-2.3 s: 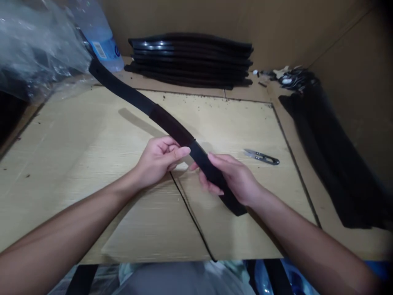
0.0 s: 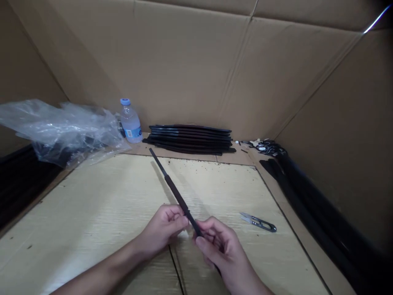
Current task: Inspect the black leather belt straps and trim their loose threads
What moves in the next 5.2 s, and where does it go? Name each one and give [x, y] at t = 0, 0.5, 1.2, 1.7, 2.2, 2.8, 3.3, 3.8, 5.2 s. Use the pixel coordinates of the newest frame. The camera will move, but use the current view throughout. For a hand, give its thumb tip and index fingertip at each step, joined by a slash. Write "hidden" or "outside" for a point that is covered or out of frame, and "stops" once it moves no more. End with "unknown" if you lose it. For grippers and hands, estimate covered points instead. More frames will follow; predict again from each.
thin dark brown cord: [175, 266] [177, 270] [177, 276] stops
left hand: [189, 217]/[189, 228] [193, 225]/[193, 234] [194, 231]/[197, 234] [192, 223]/[198, 236] [192, 229]/[192, 241] [194, 235]/[198, 233] [192, 224]/[195, 239] [193, 230]/[192, 242] [192, 237]/[197, 241]
right hand: [199, 236]/[198, 236] [191, 254]/[194, 238] [196, 238]/[192, 220] [204, 231]/[195, 229] [192, 250]/[200, 240] [193, 247]/[193, 223] [204, 232]/[197, 231] [190, 254]/[196, 239] [196, 239]/[192, 223]

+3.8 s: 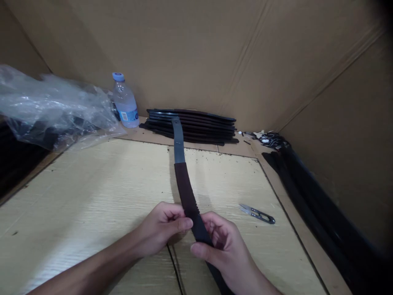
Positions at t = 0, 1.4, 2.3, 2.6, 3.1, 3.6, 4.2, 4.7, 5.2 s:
left hand: [193, 222]/[191, 233] [193, 230]/[197, 233] unknown
right hand: [190, 248]/[196, 231] [197, 233]/[192, 215] [194, 240]/[194, 212] [192, 242]/[198, 225] [195, 241]/[195, 212] [201, 231]/[206, 232] [188, 250]/[188, 221] [209, 221]/[207, 236] [191, 249]/[198, 229]

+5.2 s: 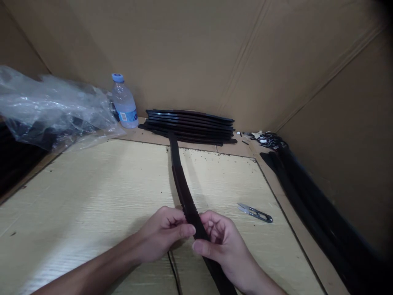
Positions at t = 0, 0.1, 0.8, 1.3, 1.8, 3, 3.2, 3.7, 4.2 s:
curved black strap with brown wrapping: [189, 208] [190, 206] [183, 203] [187, 205] [189, 206] [185, 204] [185, 206] [187, 197] [189, 205]
left hand: [197, 228]/[196, 240] [197, 229]/[197, 247] [197, 232]/[204, 231] [194, 223]/[193, 241] [196, 228]/[196, 241] [196, 228]/[200, 233] [197, 229]/[208, 230] [195, 224]/[197, 239] [198, 232]/[205, 242]
right hand: [191, 247]/[197, 228] [193, 243]/[202, 229] [198, 242]/[197, 203] [204, 224]/[202, 232] [192, 241]/[193, 225] [203, 233]/[202, 233] [193, 244]/[196, 212] [203, 229]/[201, 229] [193, 242]/[196, 234]

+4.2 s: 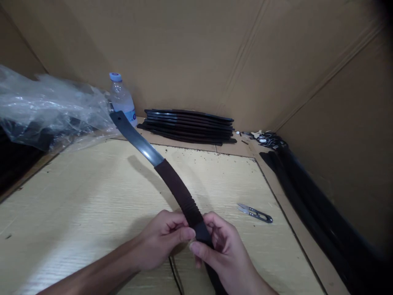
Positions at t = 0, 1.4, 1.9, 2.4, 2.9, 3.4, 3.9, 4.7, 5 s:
curved black strap with brown wrapping: [188, 206] [191, 212] [192, 214] [192, 214] [191, 210] [189, 211] [192, 208] [190, 202] [193, 205]
thin dark brown cord: [174, 275] [181, 283] [182, 286] [185, 288] [184, 283] [178, 279] [180, 281] [175, 277] [175, 277]
left hand: [197, 233]/[204, 244] [201, 230]/[205, 227] [203, 229]/[205, 230] [204, 230]/[208, 227] [199, 223]/[194, 232] [199, 231]/[196, 229] [199, 229]/[197, 237] [194, 215]/[191, 226] [194, 218]/[189, 228]
right hand: [192, 244]/[196, 236] [203, 221]/[203, 238] [203, 217]/[206, 233] [203, 218]/[210, 239] [207, 216]/[210, 235] [193, 247]/[202, 237] [203, 219]/[207, 235] [203, 226]/[202, 227] [204, 220]/[202, 225]

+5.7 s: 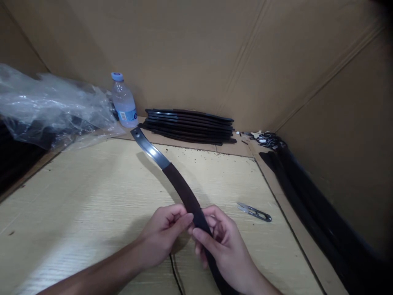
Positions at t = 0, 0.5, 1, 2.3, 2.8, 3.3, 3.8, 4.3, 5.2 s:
curved black strap with brown wrapping: [191, 203] [187, 208] [185, 195] [188, 197] [186, 200] [184, 203] [184, 190] [188, 197] [189, 196]
left hand: [194, 215]/[189, 233] [195, 227]/[195, 231] [193, 217]/[193, 224] [191, 217]/[190, 233] [194, 223]/[196, 230] [194, 222]/[190, 227] [192, 212]/[191, 225] [195, 220]/[193, 233] [195, 220]/[190, 232]
right hand: [197, 227]/[197, 222] [194, 234]/[194, 228] [202, 227]/[198, 219] [204, 224]/[200, 218] [194, 240]/[196, 224] [195, 237]/[192, 210] [206, 220]/[198, 212] [193, 234]/[196, 227] [200, 230]/[207, 227]

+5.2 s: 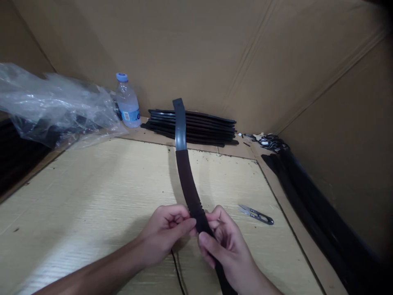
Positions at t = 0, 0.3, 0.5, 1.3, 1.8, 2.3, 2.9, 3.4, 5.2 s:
curved black strap with brown wrapping: [191, 197] [179, 192] [182, 200] [177, 200] [190, 196] [182, 198] [191, 199] [192, 204] [194, 203]
thin dark brown cord: [177, 272] [178, 272] [178, 273] [178, 273] [179, 275] [177, 275] [174, 279] [179, 280] [179, 276]
left hand: [198, 221]/[192, 233] [201, 235]/[200, 223] [201, 235]/[206, 227] [199, 238]/[205, 231] [197, 228]/[196, 244] [198, 231]/[203, 237] [204, 227]/[202, 228] [203, 224]/[205, 225] [200, 227]/[196, 234]
right hand: [202, 231]/[209, 228] [200, 237]/[203, 229] [193, 245]/[195, 219] [197, 245]/[198, 211] [198, 241]/[204, 233] [193, 238]/[194, 230] [205, 216]/[205, 231] [205, 214]/[208, 235] [201, 231]/[207, 230]

